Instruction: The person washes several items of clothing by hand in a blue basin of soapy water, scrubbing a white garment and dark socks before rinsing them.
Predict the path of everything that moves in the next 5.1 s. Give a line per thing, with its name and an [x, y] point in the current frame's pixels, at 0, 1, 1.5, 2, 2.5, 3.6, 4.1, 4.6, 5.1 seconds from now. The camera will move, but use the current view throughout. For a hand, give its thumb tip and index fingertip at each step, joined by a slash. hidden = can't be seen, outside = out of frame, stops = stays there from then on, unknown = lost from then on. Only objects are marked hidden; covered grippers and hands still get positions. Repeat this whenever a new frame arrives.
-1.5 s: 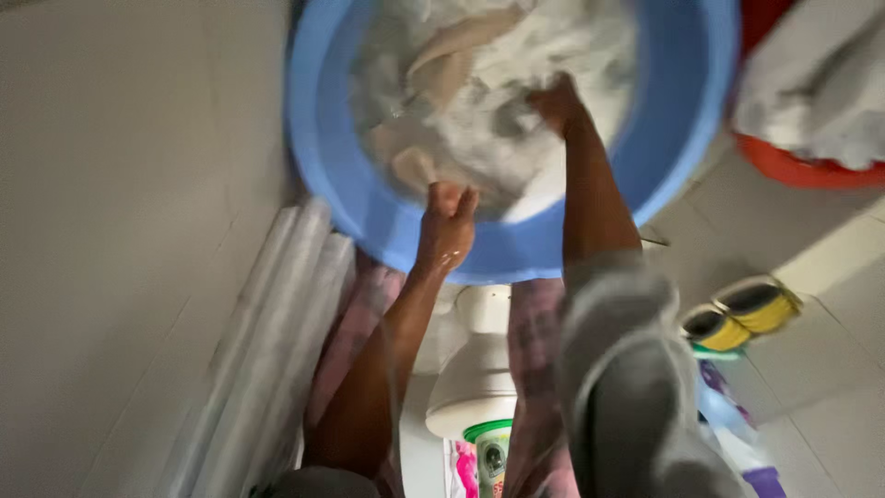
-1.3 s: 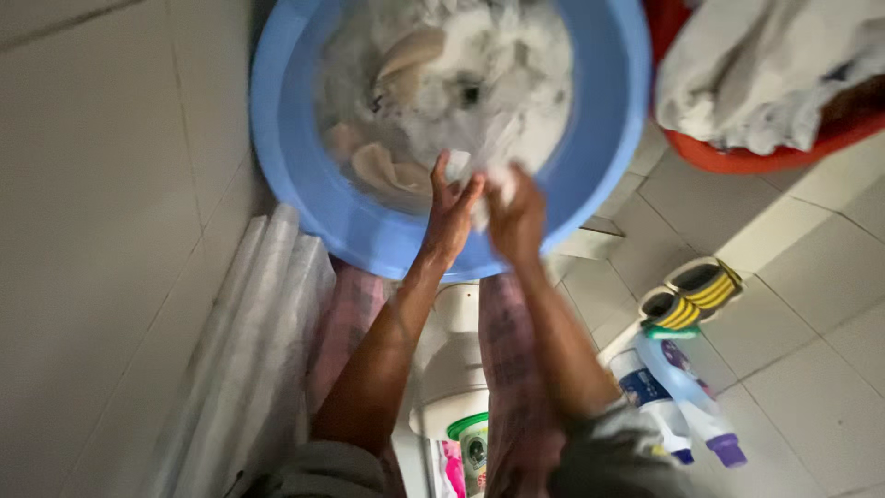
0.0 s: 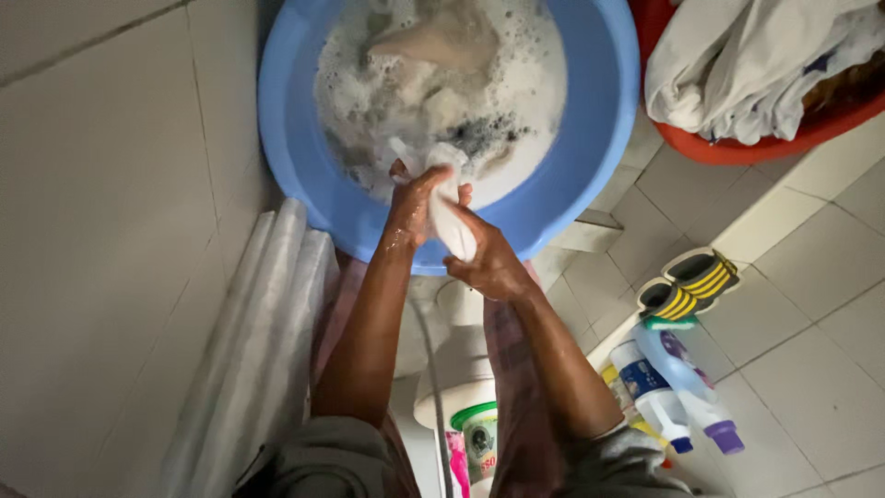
white garment: [442, 194] [441, 151] [459, 166] [424, 153] [432, 158] [450, 149] [437, 129] [448, 138] [446, 176]
left hand: [433, 159]/[443, 188] [421, 173]/[429, 154] [436, 177]/[444, 182] [433, 169]/[437, 177] [428, 165]/[440, 178] [449, 171]/[449, 188] [441, 160]/[439, 177] [450, 170]/[449, 188] [439, 179]/[441, 191]
right hand: [444, 265]/[440, 201] [439, 180]/[463, 149] [445, 184]/[455, 186] [436, 181]/[451, 194] [437, 211]/[442, 195] [452, 165]/[475, 139] [440, 151]/[458, 124] [446, 145]/[466, 114] [435, 200]/[446, 196]

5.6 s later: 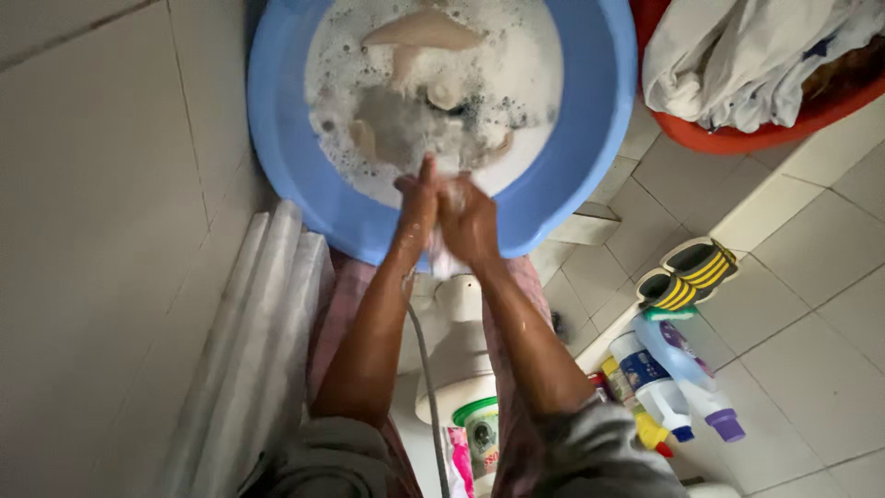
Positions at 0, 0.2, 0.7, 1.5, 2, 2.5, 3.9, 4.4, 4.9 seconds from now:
white garment: [445, 194] [448, 173] [446, 203] [460, 184] [445, 205] [424, 172] [436, 129] [432, 126] [431, 148]
left hand: [430, 164]/[431, 174] [436, 170]/[441, 184] [433, 157]/[424, 157] [402, 155]/[414, 156] [364, 169]/[391, 183] [237, 254]/[156, 267] [421, 218]/[418, 209] [426, 180]/[425, 173] [427, 162]/[428, 167]
right hand: [441, 184]/[448, 178] [445, 178]/[450, 191] [442, 275]/[440, 203] [498, 191]/[493, 190] [485, 231]/[465, 185] [608, 107]/[634, 95] [432, 220]/[431, 213] [436, 212]/[442, 201] [453, 203]/[452, 187]

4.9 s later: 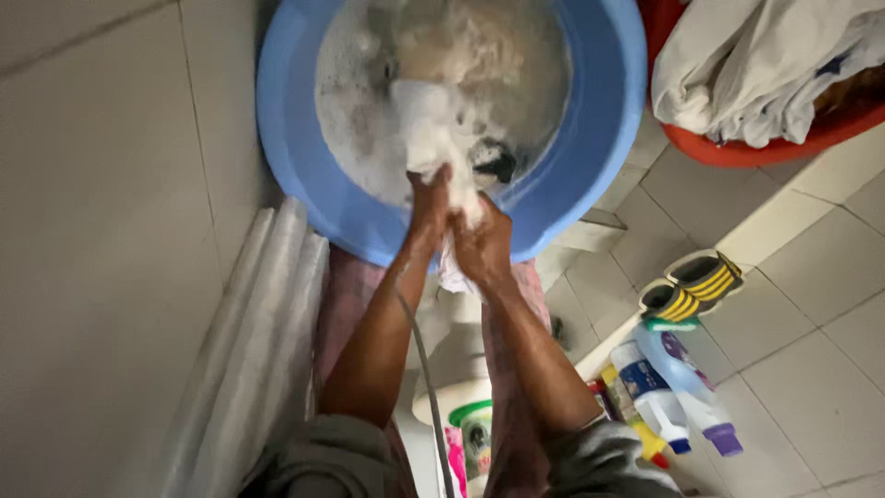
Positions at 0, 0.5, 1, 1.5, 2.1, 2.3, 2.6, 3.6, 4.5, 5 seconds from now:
white garment: [440, 152] [449, 151] [461, 157] [483, 175] [456, 167] [452, 174] [442, 164] [444, 189] [462, 194] [454, 213]
left hand: [435, 166]/[436, 172] [443, 168]/[441, 182] [455, 186]/[459, 184] [479, 207]/[488, 198] [443, 184]/[438, 188] [451, 183]/[441, 197] [442, 179]/[439, 200] [443, 183]/[450, 183] [449, 184]/[452, 201] [437, 163]/[447, 184]
right hand: [462, 213]/[461, 196] [450, 184]/[467, 148] [453, 168]/[465, 145] [466, 163]/[471, 150] [447, 188]/[450, 183] [462, 181]/[473, 164] [444, 198]/[467, 194] [428, 225]/[432, 188] [443, 175]/[478, 158] [444, 273]/[442, 209]

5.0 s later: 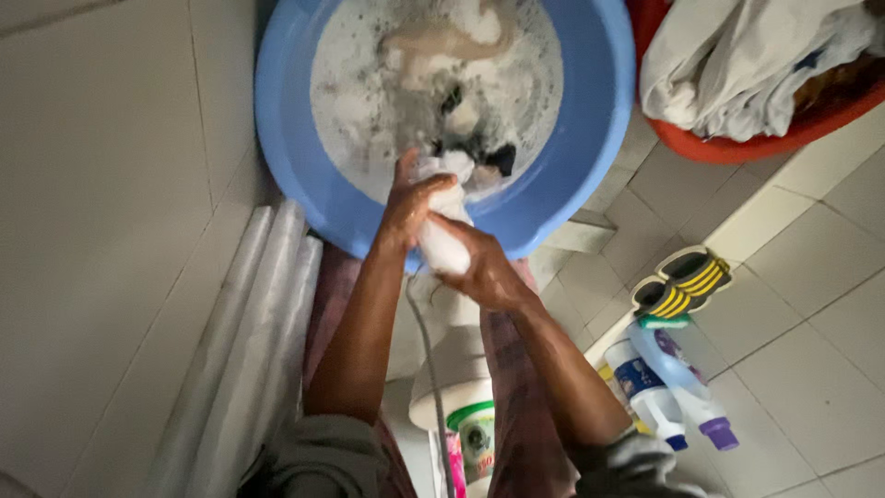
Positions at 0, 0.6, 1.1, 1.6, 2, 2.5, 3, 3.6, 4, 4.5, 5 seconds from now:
white garment: [445, 214] [424, 220] [425, 92] [486, 129] [343, 114] [507, 144] [600, 197] [561, 211] [563, 181] [672, 267] [600, 239]
left hand: [427, 167]/[437, 187] [403, 178]/[410, 195] [324, 156]/[320, 148] [401, 178]/[393, 175] [353, 188]/[340, 189] [434, 151]/[441, 152] [491, 198]/[529, 181] [484, 199]/[501, 199] [494, 174]/[504, 183] [507, 203]/[547, 215] [546, 227]/[533, 215]
right hand: [438, 273]/[434, 210] [441, 231]/[439, 192] [540, 70]/[531, 40] [494, 195]/[513, 176] [356, 165]/[368, 145] [479, 229]/[462, 195] [500, 156]/[504, 130] [502, 161]/[501, 136] [496, 137]/[497, 113] [523, 167]/[532, 133] [515, 172]/[518, 148]

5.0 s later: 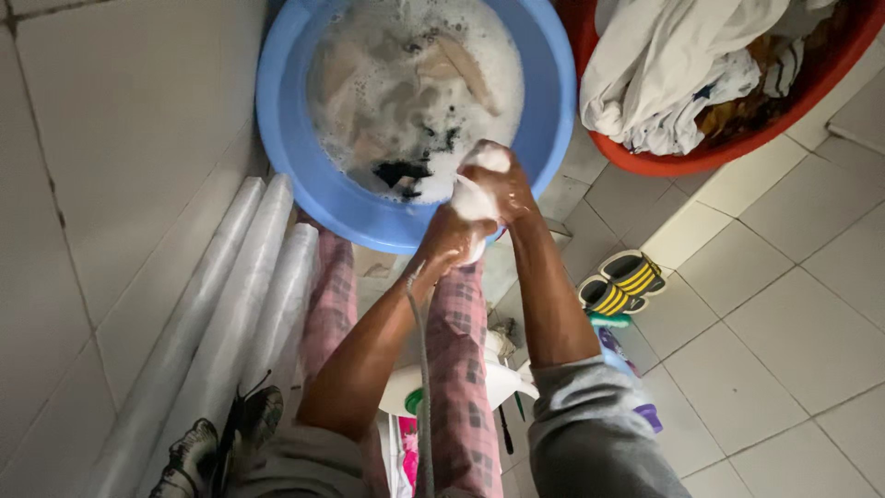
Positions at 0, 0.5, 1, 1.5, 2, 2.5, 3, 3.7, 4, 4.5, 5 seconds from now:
white garment: [476, 196] [515, 173] [774, 114] [671, 104] [671, 104] [671, 104] [671, 104] hidden hidden hidden hidden
cream sock: hidden hidden hidden hidden [382, 195] [397, 192] [393, 209] [340, 175] [312, 176] [329, 180] [352, 181]
black sock: hidden hidden hidden hidden [394, 210] [411, 175] [395, 175] [371, 173] [340, 165] [358, 171] [344, 141]
black sock: [401, 173] [401, 173] [401, 173] [401, 173] [401, 173] [401, 173] [401, 173] [383, 193] [378, 199] [414, 205] [408, 201]
left hand: [493, 226]/[484, 215] [521, 207]/[492, 169] [519, 243]/[506, 222] [421, 236]/[406, 220] [392, 204]/[360, 206] [396, 206]/[402, 215] [386, 190]/[392, 203] [345, 177]/[341, 176] [322, 174]/[308, 177] [346, 186]/[334, 182] [349, 185]/[346, 173]
right hand: [469, 174]/[474, 153] [509, 147]/[516, 140] [689, 129]/[709, 122] [462, 154]/[483, 119] [383, 224]/[391, 207] [395, 194]/[399, 184] [384, 193]/[390, 200] [405, 180]/[412, 165] [384, 204]/[384, 185] [412, 225]/[419, 228] [408, 215]/[410, 210]

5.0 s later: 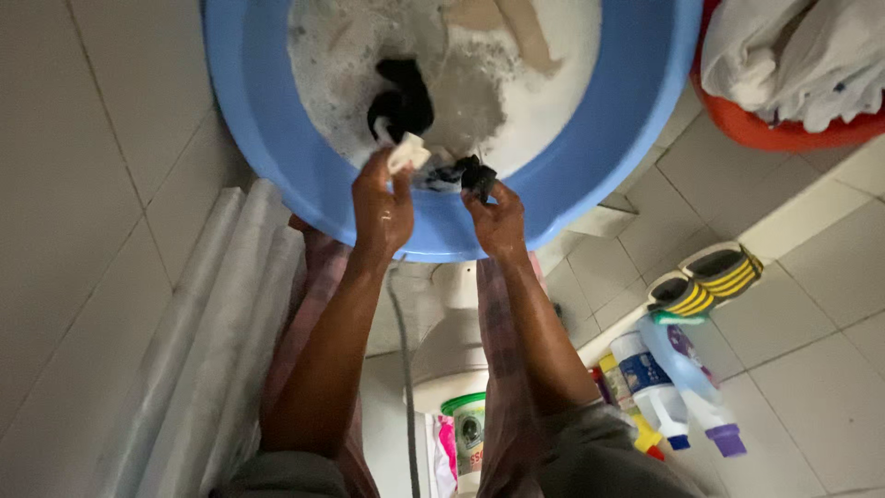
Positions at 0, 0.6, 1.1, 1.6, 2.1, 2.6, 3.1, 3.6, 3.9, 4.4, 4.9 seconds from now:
cream sock: [408, 154] [400, 140] [389, 130] [373, 133] [377, 168] [408, 183] [438, 220] [428, 217] [436, 220] [451, 225] [412, 199]
black sock: [401, 100] [414, 71] [414, 71] [414, 71] [412, 71] [474, 118] [423, 137] [429, 157] [434, 129] [449, 143] [407, 140]
black sock: [472, 176] [468, 169] [446, 167] [488, 139] [415, 110] [488, 174] [457, 175] [473, 175] [451, 175] [512, 184] [470, 119]
left hand: [404, 159]/[400, 143] [398, 158]/[396, 146] [392, 159]/[390, 150] [359, 164]/[359, 151] [362, 166]/[370, 160] [424, 180]/[414, 173] [447, 200]/[455, 182] [420, 185]/[419, 185] [441, 191]/[442, 187] [448, 195]/[456, 183] [389, 150]/[386, 162]
right hand: [470, 192]/[472, 186] [473, 186]/[475, 179] [460, 189]/[456, 177] [521, 165]/[514, 165] [420, 84]/[430, 80] [498, 190]/[504, 185] [458, 205]/[476, 179] [484, 191]/[487, 189] [448, 211]/[451, 214] [562, 188]/[564, 208] [477, 129]/[518, 102]

